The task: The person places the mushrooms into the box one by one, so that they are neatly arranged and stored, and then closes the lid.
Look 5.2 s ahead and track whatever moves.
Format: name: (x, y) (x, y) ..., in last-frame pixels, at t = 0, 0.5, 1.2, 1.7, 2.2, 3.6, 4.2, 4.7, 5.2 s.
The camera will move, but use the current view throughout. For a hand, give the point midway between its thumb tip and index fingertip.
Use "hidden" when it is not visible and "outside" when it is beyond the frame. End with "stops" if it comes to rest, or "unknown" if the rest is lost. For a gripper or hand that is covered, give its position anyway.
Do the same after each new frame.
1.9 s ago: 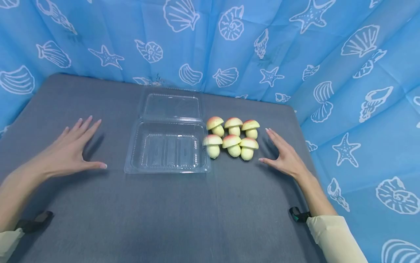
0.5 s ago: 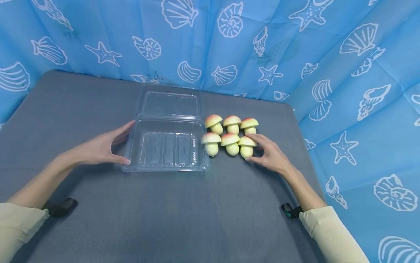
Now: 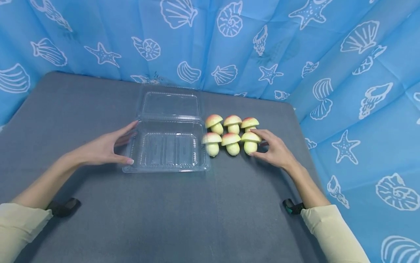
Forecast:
yellow mushroom with red-tipped cap: (251, 142) (253, 136) (242, 126) (231, 122) (215, 120) (180, 124) (166, 128) (158, 133) (152, 135)
right hand: (255, 143) (257, 136) (246, 126) (235, 122) (219, 119) (185, 124) (171, 129) (162, 132) (157, 134)

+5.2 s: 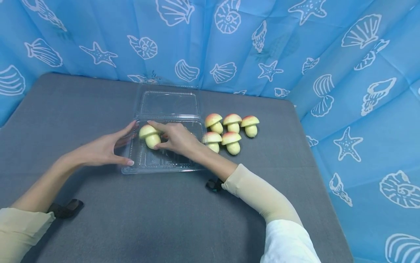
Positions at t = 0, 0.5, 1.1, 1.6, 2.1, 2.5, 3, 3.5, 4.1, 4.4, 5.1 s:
right hand: (155, 135) (154, 135) (161, 130) (172, 127) (189, 122) (205, 119) (220, 116) (233, 114) (247, 114) (253, 114) (255, 119)

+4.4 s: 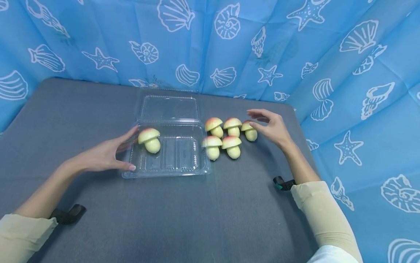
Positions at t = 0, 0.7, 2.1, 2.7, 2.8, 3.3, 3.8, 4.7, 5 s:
yellow mushroom with red-tipped cap: (250, 130) (250, 130) (251, 127) (254, 122) (254, 122) (248, 121) (237, 122) (214, 125) (206, 126)
right hand: (253, 118) (255, 123) (254, 126) (256, 120) (256, 120) (251, 120) (240, 120) (216, 124) (208, 127)

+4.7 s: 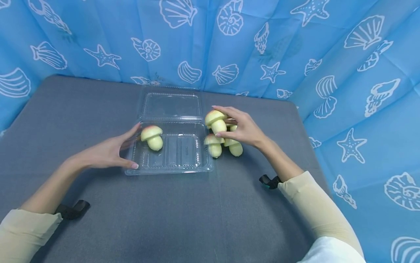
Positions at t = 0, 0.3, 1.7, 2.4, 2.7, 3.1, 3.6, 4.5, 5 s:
yellow mushroom with red-tipped cap: (217, 122) (209, 124) (179, 132) (174, 137) stops
right hand: (219, 122) (211, 124) (181, 132) (176, 137) (175, 137) (177, 136) (189, 128) (224, 120) (240, 118)

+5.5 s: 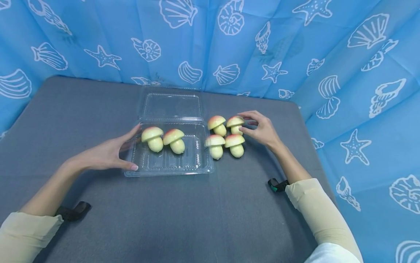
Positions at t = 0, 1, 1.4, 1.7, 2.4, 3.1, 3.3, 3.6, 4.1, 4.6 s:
yellow mushroom with red-tipped cap: (236, 126) (236, 121) (239, 119) (239, 118) (227, 121) (214, 126) (210, 126) (204, 130) (196, 134) (195, 136)
right hand: (243, 122) (242, 121) (245, 119) (245, 118) (233, 122) (220, 126) (216, 127) (210, 130) (201, 135) (198, 136)

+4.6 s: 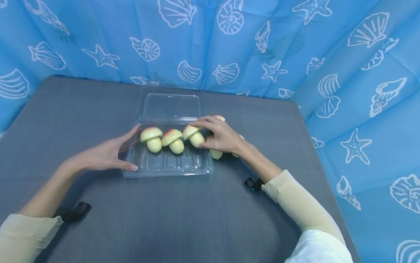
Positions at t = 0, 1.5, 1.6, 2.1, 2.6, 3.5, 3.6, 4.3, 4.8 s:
yellow mushroom with red-tipped cap: (236, 147) (236, 147) (236, 147) (236, 147) (236, 147) (235, 147) (235, 147) (238, 140) (237, 136)
right hand: (198, 136) (208, 133) (211, 132) (225, 133) (233, 136) (237, 144) (237, 145) (240, 136) (240, 132)

